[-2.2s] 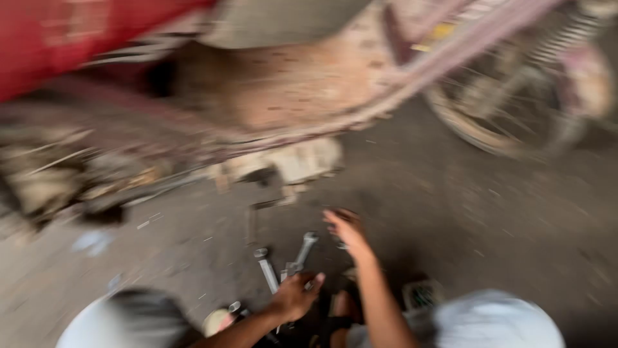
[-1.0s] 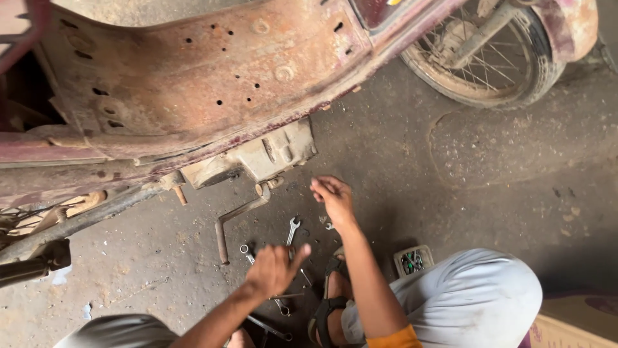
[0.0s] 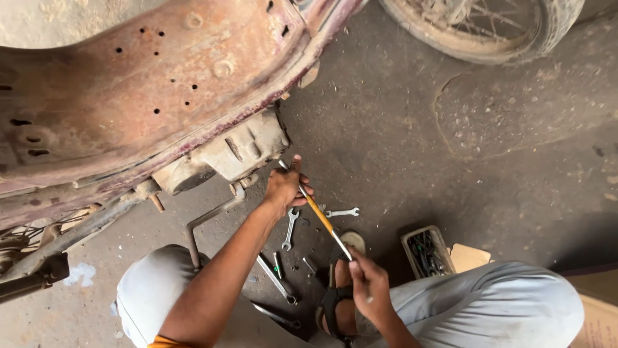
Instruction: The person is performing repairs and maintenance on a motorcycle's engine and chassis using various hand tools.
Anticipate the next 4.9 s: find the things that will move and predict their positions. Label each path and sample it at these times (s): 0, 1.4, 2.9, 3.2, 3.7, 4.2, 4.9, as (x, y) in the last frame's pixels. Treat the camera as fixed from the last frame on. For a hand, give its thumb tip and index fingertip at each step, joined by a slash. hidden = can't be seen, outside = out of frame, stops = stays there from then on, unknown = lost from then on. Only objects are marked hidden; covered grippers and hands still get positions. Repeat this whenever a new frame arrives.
left hand: (296, 156)/(307, 183) (310, 202)/(325, 215) (324, 200)/(331, 215) (317, 193)/(324, 208) (305, 186)/(315, 199) (306, 178)/(315, 193) (323, 201)/(327, 219)
right hand: (345, 267)/(349, 247) (339, 254)/(327, 248) (364, 290)/(367, 263) (337, 312)/(334, 279) (343, 304)/(343, 270) (338, 301)/(342, 266) (336, 320)/(338, 287)

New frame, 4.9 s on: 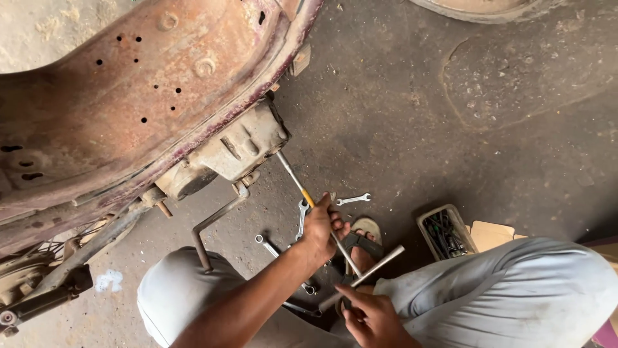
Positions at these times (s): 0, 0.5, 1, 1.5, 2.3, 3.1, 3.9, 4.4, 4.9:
T-handle socket wrench with yellow grip: (319, 213) (323, 214) (325, 215) (323, 218) (326, 221) (321, 214) (285, 282) (274, 318) (267, 326)
left hand: (327, 193)/(333, 210) (319, 182)/(323, 198) (320, 179)/(326, 188) (317, 178)/(318, 189) (312, 176)/(317, 177) (312, 167)/(319, 178) (287, 224)/(294, 246) (281, 260)/(287, 283) (268, 275)/(276, 302)
right hand: (352, 309)/(351, 277) (355, 321)/(351, 286) (348, 322)/(345, 295) (341, 330)/(329, 306) (367, 315)/(369, 286) (282, 155)/(298, 158) (350, 213)/(351, 211) (334, 199)/(337, 197) (334, 197)/(339, 191)

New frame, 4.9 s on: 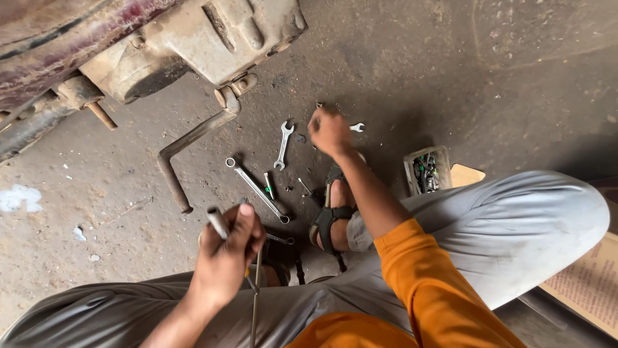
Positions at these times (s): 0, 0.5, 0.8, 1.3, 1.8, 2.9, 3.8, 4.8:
T-handle socket wrench with yellow grip: (241, 263) (135, 308) (112, 330) (108, 334) (98, 329) (211, 240) (282, 200) (295, 163)
bent metal kick-start lever: (183, 140) (183, 140) (183, 140) (183, 140) (183, 140) (183, 140) (183, 140) (188, 126)
left hand: (243, 206)/(252, 237) (134, 259)/(170, 293) (104, 288)/(150, 309) (98, 305)/(147, 317) (103, 286)/(155, 307) (212, 161)/(230, 202) (267, 136)/(285, 164) (203, 124)/(194, 133)
right hand: (312, 122)/(318, 116) (312, 159)/(313, 154) (304, 168)/(309, 162) (301, 174)/(297, 170) (292, 184)/(291, 184) (312, 149)/(314, 146) (295, 190)/(278, 202) (289, 172)/(287, 192)

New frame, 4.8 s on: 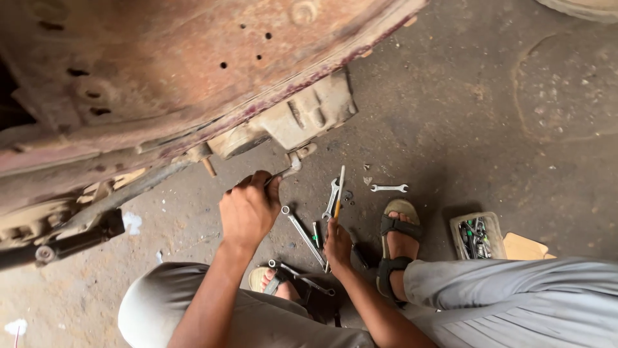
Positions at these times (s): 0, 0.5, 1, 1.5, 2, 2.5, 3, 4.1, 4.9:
T-handle socket wrench with yellow grip: (336, 213) (334, 239) (402, 225) (395, 229) (380, 226) (374, 220) (382, 217) (292, 209) (296, 211)
bent metal kick-start lever: (266, 182) (267, 181) (277, 179) (275, 186) (277, 191) (272, 184) (264, 185) (253, 165) (248, 170)
left hand: (274, 178)/(265, 184) (270, 172)/(266, 173) (287, 158)/(300, 151) (299, 158)/(308, 154) (306, 164)/(313, 159) (304, 163)/(307, 157) (295, 155)/(302, 152) (241, 171)/(246, 163) (237, 173)/(244, 168)
right hand: (330, 220)/(326, 238) (335, 223)/(325, 228) (400, 235)/(400, 214) (390, 238)/(389, 211) (378, 227)/(379, 202) (376, 225)/(377, 201) (389, 212)/(380, 199) (296, 200)/(280, 195) (299, 201)/(284, 194)

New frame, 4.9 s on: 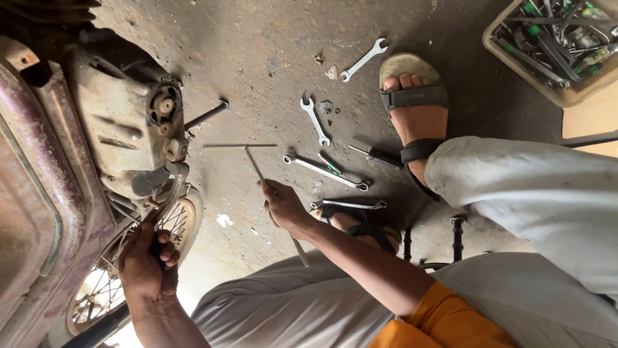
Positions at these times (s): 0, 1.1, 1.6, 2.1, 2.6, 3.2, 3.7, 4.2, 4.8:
T-handle socket wrench with yellow grip: (271, 195) (267, 198) (264, 199) (263, 199) (262, 198) (263, 189) (267, 185) (269, 188) (291, 173)
left hand: (144, 226)/(156, 212) (131, 219)/(147, 206) (125, 222)/(142, 206) (124, 220)/(140, 206) (126, 217)/(143, 202) (145, 216)/(156, 202) (151, 217)/(159, 206) stops
right hand: (261, 188)/(252, 184) (261, 189)/(249, 188) (260, 190)/(247, 189) (259, 189)/(246, 190) (258, 187)/(246, 188) (257, 185)/(246, 184) (259, 179)/(249, 177) (259, 180)/(249, 178) (277, 169)/(268, 167)

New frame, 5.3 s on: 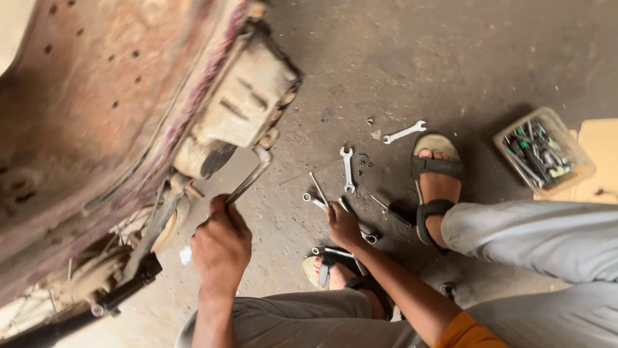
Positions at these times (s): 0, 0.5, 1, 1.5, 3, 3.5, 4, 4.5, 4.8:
T-handle socket wrench with yellow grip: (335, 217) (351, 226) (356, 234) stops
bent metal kick-start lever: (237, 193) (227, 196) (217, 195) (192, 209) (226, 132) (224, 130) (223, 135) (244, 139) (205, 163)
left hand: (229, 206)/(227, 200) (219, 211)/(221, 206) (213, 203)/(214, 198) (53, 315)/(46, 289) unknown
right hand: (327, 206)/(327, 208) (342, 219)/(347, 215) (313, 209)/(328, 212) (176, 227)/(181, 183) (230, 143)/(219, 120) (229, 133)/(217, 117) (234, 140)/(224, 131) (236, 150)/(263, 146) (202, 172)/(220, 170)

